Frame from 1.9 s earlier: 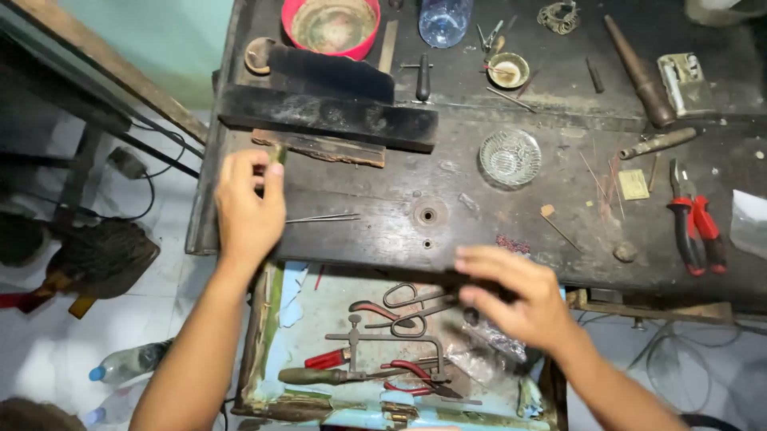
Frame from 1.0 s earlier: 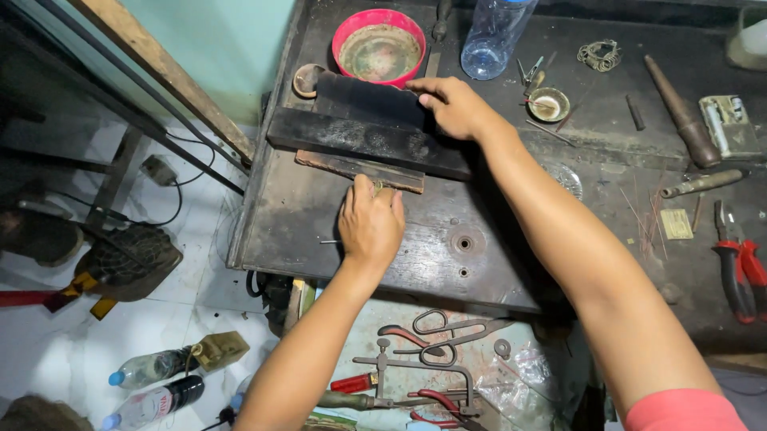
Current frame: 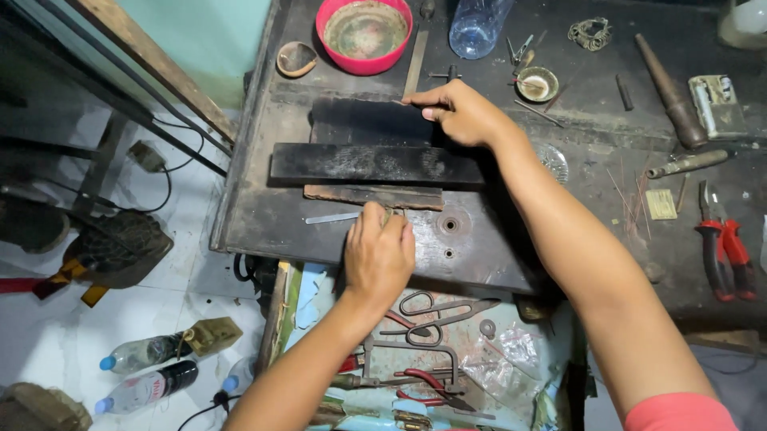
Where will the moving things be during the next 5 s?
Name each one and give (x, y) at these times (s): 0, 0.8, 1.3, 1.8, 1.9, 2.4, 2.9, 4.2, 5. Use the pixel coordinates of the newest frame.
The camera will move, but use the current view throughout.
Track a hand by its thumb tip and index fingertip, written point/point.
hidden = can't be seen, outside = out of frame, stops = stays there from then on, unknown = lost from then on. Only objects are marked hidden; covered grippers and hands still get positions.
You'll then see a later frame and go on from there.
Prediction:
metal tweezers: (339, 217) (352, 218) (361, 236) (368, 237) (368, 236) (360, 234) (332, 222) (332, 222) (340, 215)
small olive-green block: hidden (321, 211) (334, 229) (336, 229) (335, 230) (329, 228) (272, 221) (257, 185) (316, 204)
left hand: (409, 227)/(403, 225) (329, 223)/(339, 221) (337, 239)/(350, 242) (337, 243)/(354, 241) (338, 242)/(355, 242) (329, 240)/(348, 239) (290, 209)/(286, 191) (289, 178)/(252, 157) (336, 221)/(333, 216)
right hand: (426, 112)/(402, 101) (567, 156)/(567, 138) (614, 242)/(635, 226) (414, 375)/(431, 365) (419, 368)/(420, 364) (420, 368)/(432, 363) (464, 267)/(466, 246) (455, 213)/(500, 163) (404, 218)/(416, 212)

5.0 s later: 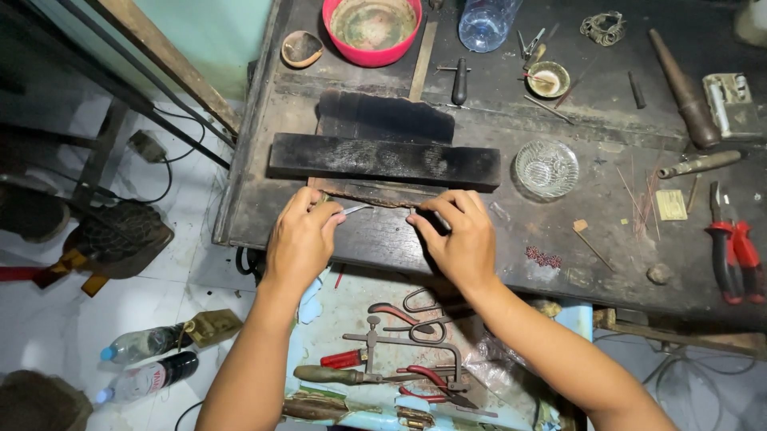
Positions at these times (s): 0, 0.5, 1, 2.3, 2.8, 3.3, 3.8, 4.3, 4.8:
long charred black block: (383, 160) (386, 156) (387, 130) (402, 209) (390, 219) (412, 225) (436, 225) (441, 224) (457, 223)
scorched clay tile: (382, 147) (382, 143) (382, 120) stops
metal tweezers: (345, 212) (345, 201) (346, 175) (258, 216) (253, 204) (268, 214) (289, 224) (295, 230) (313, 237)
small olive-green block: (321, 200) (317, 190) (322, 167) (248, 205) (239, 204) (253, 208) (272, 217) (276, 221) (289, 227)
left hand: (341, 217)/(338, 212) (340, 201)/(333, 200) (344, 177)/(337, 177) (270, 214)/(265, 215) (257, 213)/(251, 214) (271, 220)/(266, 223) (291, 235)/(288, 230) (296, 240)/(293, 232) (313, 246)/(312, 236)
right hand: (411, 216)/(422, 210) (416, 211)/(421, 198) (426, 181)/(428, 165) (504, 254)/(584, 203) (512, 267)/(586, 225) (529, 273)/(610, 238) (564, 267)/(635, 239) (567, 264)/(635, 238) (576, 259)/(639, 236)

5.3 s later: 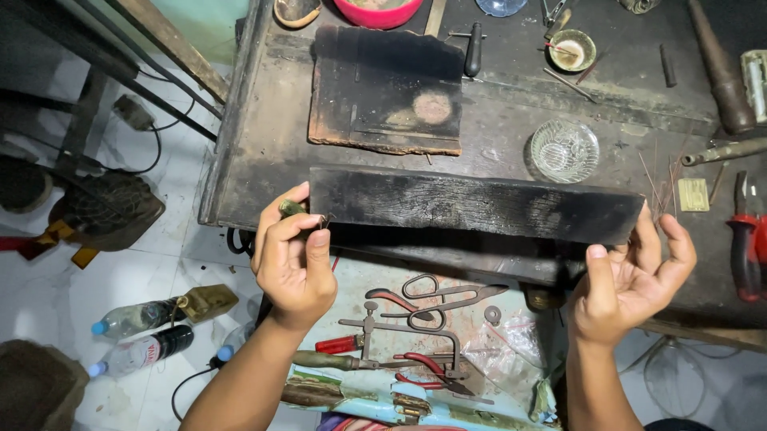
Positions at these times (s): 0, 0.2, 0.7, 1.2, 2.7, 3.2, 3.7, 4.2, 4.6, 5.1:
long charred black block: (473, 205) (474, 205) (477, 205) (476, 204) (469, 212) (459, 211) (450, 207) (458, 210) (483, 210) (488, 212)
metal tweezers: (322, 221) (325, 223) (328, 224) (327, 220) (302, 212) (293, 198) (287, 204) (295, 210) (317, 223) (326, 230)
small olive-green block: (291, 208) (294, 209) (297, 209) (296, 205) (288, 199) (284, 194) (276, 195) (283, 197) (307, 209) (314, 213)
left hand: (316, 232)/(317, 219) (318, 231)/(319, 219) (322, 229)/(322, 221) (321, 227)/(321, 219) (301, 225)/(300, 218) (295, 218)/(293, 207) (287, 216)/(286, 210) (292, 222)/(291, 211) (317, 238)/(317, 222) (325, 247)/(325, 230)
right hand: (598, 247)/(667, 226) (597, 248)/(667, 226) (598, 246)/(665, 228) (597, 247)/(667, 226) (624, 242)/(629, 238) (650, 261)/(611, 238) (611, 267)/(615, 227) (596, 262)/(624, 228) (623, 247)/(642, 221) (635, 242)/(633, 227)

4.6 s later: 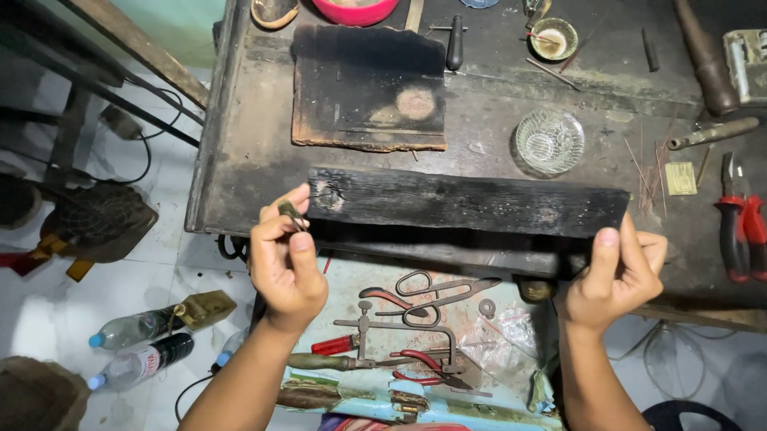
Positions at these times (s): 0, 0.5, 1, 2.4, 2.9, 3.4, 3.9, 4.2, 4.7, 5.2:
long charred black block: (467, 202) (474, 204) (474, 205) (478, 204) (478, 203) (469, 202) (454, 194) (456, 194) (454, 194) (432, 198)
metal tweezers: (300, 223) (308, 230) (307, 230) (306, 226) (303, 224) (302, 222) (287, 221) (285, 224) (284, 221) (281, 214)
small olive-green block: (288, 210) (295, 213) (293, 213) (292, 212) (290, 210) (287, 209) (273, 210) (270, 211) (271, 210) (266, 203)
left hand: (299, 239)/(300, 222) (308, 247)/(308, 230) (307, 247)/(307, 230) (304, 240)/(305, 229) (303, 238)/(300, 230) (301, 236)/(299, 229) (287, 234)/(289, 227) (287, 236)/(287, 229) (285, 233)/(285, 228) (280, 222)/(277, 219)
right hand: (611, 232)/(629, 205) (623, 226)/(620, 211) (624, 229)/(623, 214) (635, 237)/(588, 253) (635, 240)/(609, 218) (627, 245)/(630, 234) (593, 233)/(613, 241) (593, 236)/(617, 243) (591, 238)/(616, 243) (564, 253)/(594, 256)

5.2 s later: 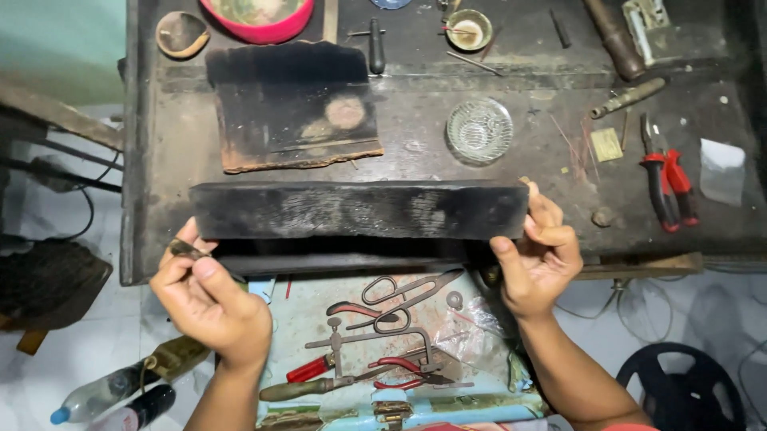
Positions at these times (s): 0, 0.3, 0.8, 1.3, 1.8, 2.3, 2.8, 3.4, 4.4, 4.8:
long charred black block: (360, 211) (361, 211) (402, 203) (406, 204) (412, 203) (415, 202) (415, 203) (381, 165) (328, 132) (325, 114)
metal tweezers: (201, 256) (207, 255) (229, 267) (239, 271) (245, 273) (246, 274) (247, 268) (218, 253) (222, 245) (282, 268)
small olive-green block: (182, 248) (183, 246) (219, 256) (224, 260) (229, 261) (231, 261) (232, 256) (205, 251) (206, 245) (258, 264)
left hand: (200, 265)/(199, 261) (202, 262)/(201, 260) (234, 280)/(233, 268) (240, 288)/(239, 277) (246, 288)/(244, 280) (247, 289)/(246, 276) (248, 284)/(246, 272) (221, 273)/(223, 265) (224, 256)/(229, 256) (277, 285)/(278, 272)
right hand: (500, 240)/(528, 237) (502, 241)/(529, 241) (537, 224)/(565, 222) (538, 220)/(567, 221) (542, 218)/(568, 220) (543, 218)/(571, 218) (543, 218)/(570, 219) (520, 147)/(546, 145) (444, 54)/(455, 37) outside

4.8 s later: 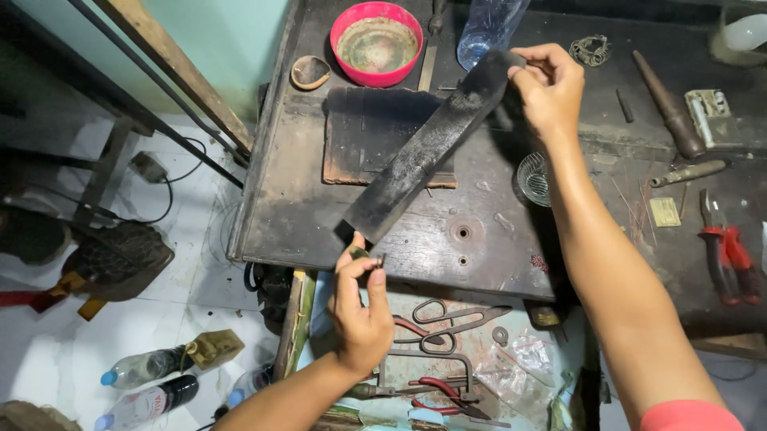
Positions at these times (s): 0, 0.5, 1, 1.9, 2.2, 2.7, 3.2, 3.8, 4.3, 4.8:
long charred black block: (431, 146) (427, 148) (434, 153) (442, 150) (444, 145) (458, 133) (377, 186) (381, 205) stops
metal tweezers: (380, 260) (407, 278) (418, 285) (413, 279) (415, 281) (395, 264) (374, 246) (382, 248) (387, 249) (391, 243)
small olive-green block: (360, 254) (389, 267) (413, 277) hidden hidden hidden (407, 314) stops
left hand: (374, 273)/(375, 263) (399, 290)/(401, 279) (415, 297)/(419, 288) (409, 291)/(412, 288) (410, 292)/(416, 288) (404, 298)/(408, 286) (371, 258)/(377, 253) (380, 256)/(383, 252) (385, 255)/(390, 252) (389, 256)/(385, 246)
right hand: (516, 70)/(515, 56) (488, 52)/(485, 49) (467, 48)/(475, 58) (419, 177)/(477, 142) (406, 186)/(475, 137) (445, 201)/(491, 142) (437, 238)/(428, 160) (429, 235)/(404, 171) (431, 233)/(416, 147) (464, 236)/(478, 181)

